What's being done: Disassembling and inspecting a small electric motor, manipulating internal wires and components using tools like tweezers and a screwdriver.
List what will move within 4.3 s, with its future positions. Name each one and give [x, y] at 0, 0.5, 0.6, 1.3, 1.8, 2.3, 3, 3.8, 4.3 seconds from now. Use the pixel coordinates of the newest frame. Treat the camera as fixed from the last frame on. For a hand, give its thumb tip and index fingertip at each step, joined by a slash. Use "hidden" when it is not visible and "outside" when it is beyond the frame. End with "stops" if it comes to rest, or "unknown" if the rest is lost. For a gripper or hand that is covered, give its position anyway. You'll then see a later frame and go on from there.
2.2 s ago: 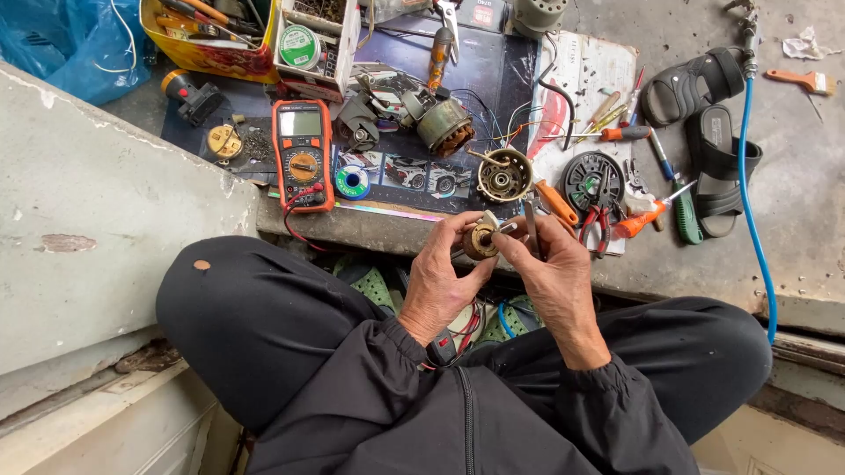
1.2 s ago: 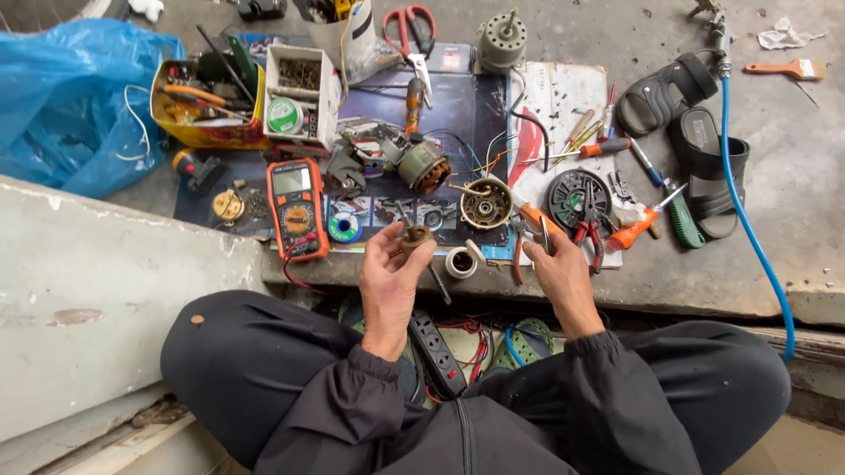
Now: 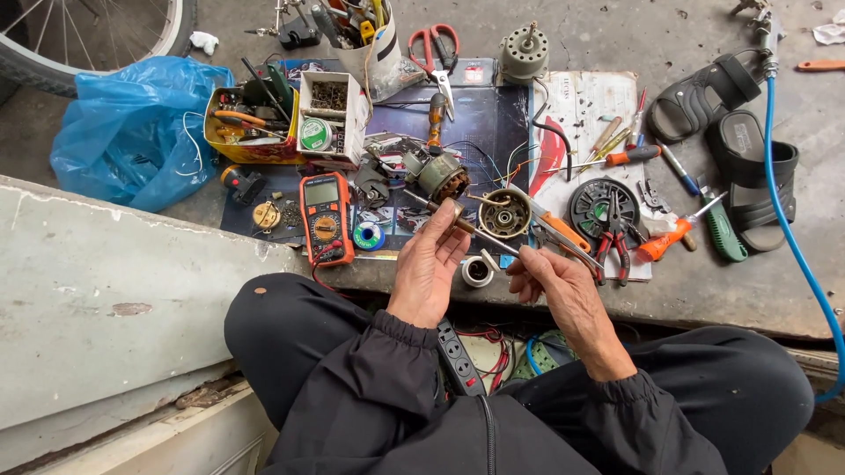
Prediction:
motor rotor with steel shaft: [453, 216] [460, 213] [471, 209] [484, 212] [501, 207] [513, 207] [508, 161] [504, 138] [532, 116]
motor stator housing with copper windings: [442, 177] [442, 177] [442, 177] [442, 177] [443, 177] [452, 171] [455, 160] stops
left hand: [448, 206]/[445, 217] [450, 213]/[453, 211] [466, 218]/[464, 207] [477, 231]/[472, 208] [437, 168]/[440, 187] [455, 159]/[457, 177] [436, 136]/[452, 173] [437, 126]/[450, 179] [435, 130]/[448, 181]
right hand: [524, 249]/[507, 273] [532, 247]/[519, 261] [544, 243]/[528, 255] [567, 239]/[546, 254] [578, 240]/[552, 255] [591, 240]/[568, 253] [569, 182]/[553, 202] [544, 144]/[533, 182] [567, 116]/[560, 160]

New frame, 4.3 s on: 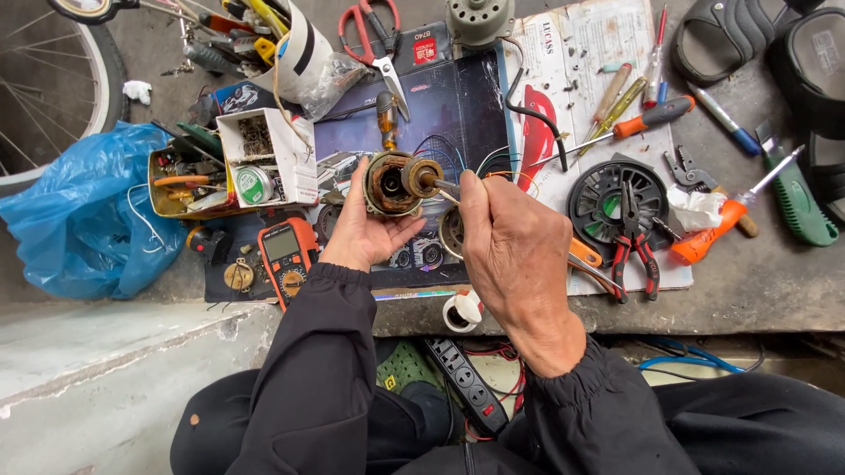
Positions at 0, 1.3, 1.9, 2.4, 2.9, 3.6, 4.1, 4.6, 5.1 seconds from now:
motor rotor with steel shaft: [422, 178] [410, 180] [410, 182] [405, 185] [387, 197] [389, 203] [411, 199] stops
motor stator housing with copper windings: [392, 183] [402, 183] [407, 184] [406, 186] [401, 191] [409, 193] stops
left hand: [361, 151]/[401, 197] [367, 154]/[404, 199] [371, 155]/[409, 199] [371, 155]/[406, 200] [364, 160]/[405, 201] [371, 166]/[417, 200] [384, 164]/[421, 195] stops
right hand: [470, 171]/[477, 229] [459, 170]/[461, 218] [460, 174]/[460, 219] [449, 179]/[454, 219] [433, 195]/[448, 229] [433, 198]/[443, 240] [447, 203]/[465, 239] [458, 211]/[478, 247] [461, 200]/[477, 258]

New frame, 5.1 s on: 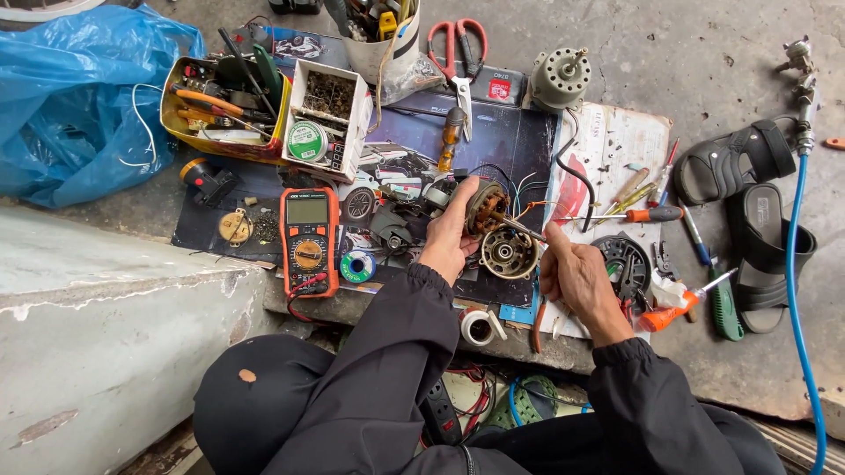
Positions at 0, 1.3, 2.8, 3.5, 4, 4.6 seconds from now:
motor rotor with steel shaft: [499, 216] [490, 224] [483, 226] [482, 239] [488, 281] [500, 291]
motor stator housing with copper windings: [483, 207] [476, 212] [471, 216] [466, 224] [465, 262] [469, 267]
vented metal motor end cap: [508, 251] [508, 251] [508, 250] [516, 258] [543, 295] [545, 307]
left hand: [481, 175]/[465, 213] [476, 182]/[458, 216] [472, 184]/[453, 219] [457, 196]/[457, 224] [462, 245]/[455, 250] [477, 269]/[456, 248]
right hand: [550, 227]/[540, 278] [531, 248]/[529, 275] [532, 265]/[532, 267] [532, 283]/[534, 270] [564, 328]/[566, 308] [565, 331]/[571, 318]

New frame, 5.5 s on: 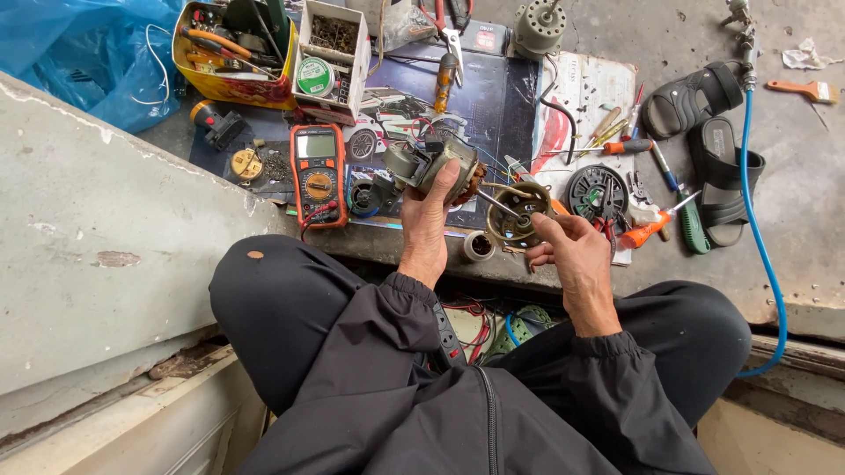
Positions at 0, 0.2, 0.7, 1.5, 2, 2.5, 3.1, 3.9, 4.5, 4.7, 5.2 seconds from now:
motor rotor with steel shaft: [481, 194] [482, 193] [472, 172] [467, 185] [447, 195] [458, 169] [459, 161] [491, 159] [474, 153] [490, 150] [459, 168]
motor stator housing with copper windings: [446, 170] [447, 167] [437, 160] [442, 174] [425, 174] [430, 143] [435, 131] [476, 111] [457, 112] [474, 100] [431, 156]
vented metal motor end cap: [519, 216] [515, 214] [516, 182] [512, 200] [484, 219] [495, 191] [486, 183] [500, 189] [490, 171] [493, 167] [488, 180]
left hand: [458, 166]/[431, 161] [457, 167]/[429, 162] [434, 153]/[427, 154] [423, 153]/[438, 163] [389, 168]/[436, 157] [413, 144]/[428, 137] [407, 106]/[421, 119] [500, 89]/[465, 104] [471, 84]/[444, 112] [495, 84]/[457, 86] [414, 127]/[421, 138]
right hand: [535, 218]/[548, 221] [521, 209]/[548, 217] [542, 169]/[539, 183] [500, 249]/[535, 170] [477, 266]/[517, 185] [485, 235]/[526, 169] [460, 208]/[511, 154] [473, 214]/[522, 167] [464, 197]/[510, 150] [464, 193]/[515, 142] [481, 205]/[498, 153]

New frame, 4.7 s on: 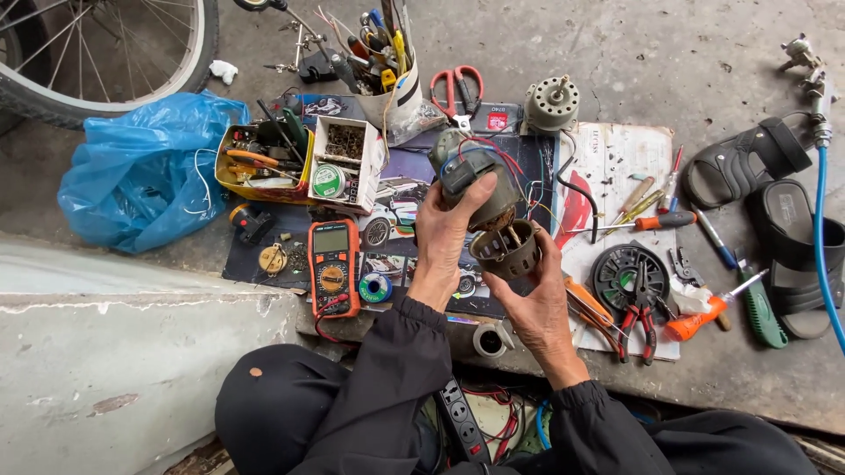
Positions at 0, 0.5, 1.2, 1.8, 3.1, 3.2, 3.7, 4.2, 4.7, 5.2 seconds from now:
motor rotor with steel shaft: [500, 237] [475, 247] [462, 263] [469, 265] [482, 280] [486, 284] stops
motor stator housing with copper windings: [483, 190] [447, 236] [435, 257] [445, 259] [455, 271] [457, 274] stops
vented metal motor end cap: [507, 251] [502, 263] [495, 268] [503, 271] [518, 302] [519, 304] stops
left hand: [498, 181]/[469, 173] [427, 214]/[440, 216] [412, 247]/[428, 247] [418, 245]/[439, 252] [426, 253]/[447, 255] [428, 257]/[448, 258] [428, 259]/[450, 259] [424, 258]/[450, 260] [429, 261]/[454, 260] [431, 264]/[454, 262]
right hand: [477, 277]/[530, 225] [498, 285]/[509, 240] [482, 301]/[515, 240] [482, 299]/[515, 241] [499, 338]/[542, 264] [500, 342]/[541, 267] [502, 347]/[547, 271] [504, 341]/[548, 266] [504, 345]/[546, 267] [501, 346]/[542, 273]

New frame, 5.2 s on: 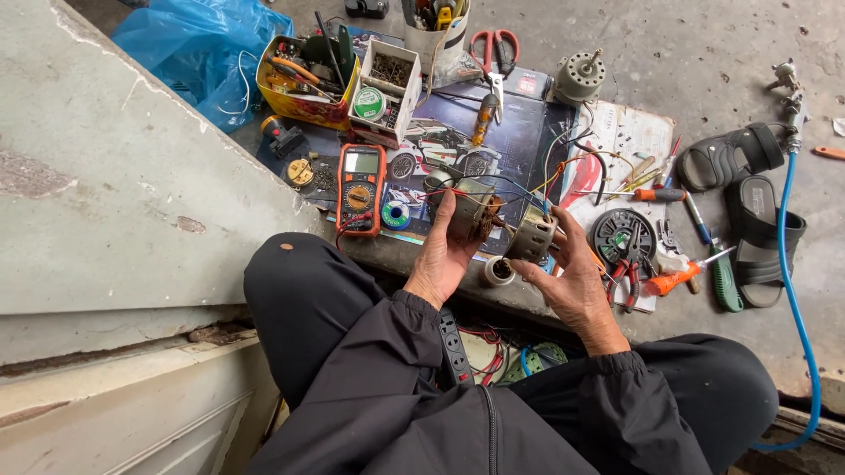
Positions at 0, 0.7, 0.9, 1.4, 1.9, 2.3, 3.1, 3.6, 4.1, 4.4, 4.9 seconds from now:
motor rotor with steel shaft: [498, 222] [493, 219] [490, 216] [485, 212] [476, 209] [453, 179] [461, 172] stops
motor stator housing with copper windings: [473, 210] [466, 207] [462, 206] [456, 201] [455, 191] [434, 165] [442, 164] stops
vented metal motor end cap: [532, 235] [535, 235] [534, 231] [538, 229] [543, 189] [529, 156] [488, 148] stops
small metal washer: hidden hidden hidden hidden hidden hidden [494, 216] [491, 218] [490, 223] [492, 223] [511, 170]
left hand: [451, 189]/[468, 199] [441, 185]/[458, 198] [435, 182]/[455, 196] [432, 176]/[446, 191] [434, 160]/[443, 179] [418, 124]/[425, 157] [419, 128]/[439, 167] [412, 133]/[435, 171] [413, 134]/[435, 171] stops
right hand: [507, 269]/[551, 209] [512, 274]/[555, 214] [513, 267]/[557, 210] [516, 258]/[560, 201] [557, 171]/[551, 160] [545, 113]/[527, 141] [498, 222]/[501, 211] [493, 221]/[496, 214] [492, 226]/[498, 222] [496, 226]/[500, 224] [519, 170]/[525, 165]

